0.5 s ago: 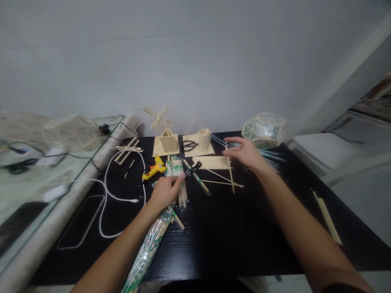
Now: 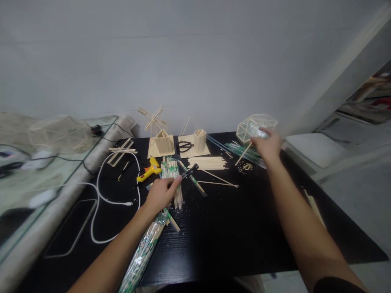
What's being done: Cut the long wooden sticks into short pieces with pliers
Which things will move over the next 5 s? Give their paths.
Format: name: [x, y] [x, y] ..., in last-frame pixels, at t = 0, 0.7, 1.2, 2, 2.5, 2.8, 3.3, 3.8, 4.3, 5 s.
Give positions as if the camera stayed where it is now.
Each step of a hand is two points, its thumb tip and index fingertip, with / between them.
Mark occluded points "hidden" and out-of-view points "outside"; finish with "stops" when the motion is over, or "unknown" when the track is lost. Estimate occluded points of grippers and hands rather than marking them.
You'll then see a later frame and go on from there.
black cutting pliers: [188, 172] [185, 169] [185, 170] [172, 160] [158, 159] [157, 161] [169, 164] [169, 162] [170, 164] [157, 160]
chopstick pair in green-printed wrapper: [193, 179] [193, 179] [193, 179] [189, 176] [189, 177] [184, 188] [189, 173] [191, 169] [187, 167] [185, 173]
left hand: [181, 177]/[173, 193] [177, 174]/[171, 190] [178, 174]/[172, 190] [166, 168]/[169, 184] [170, 168]/[167, 174] [172, 170]/[168, 176] [174, 173]/[172, 168] [170, 172]/[158, 160] [170, 172]/[159, 159] [161, 167]/[149, 158]

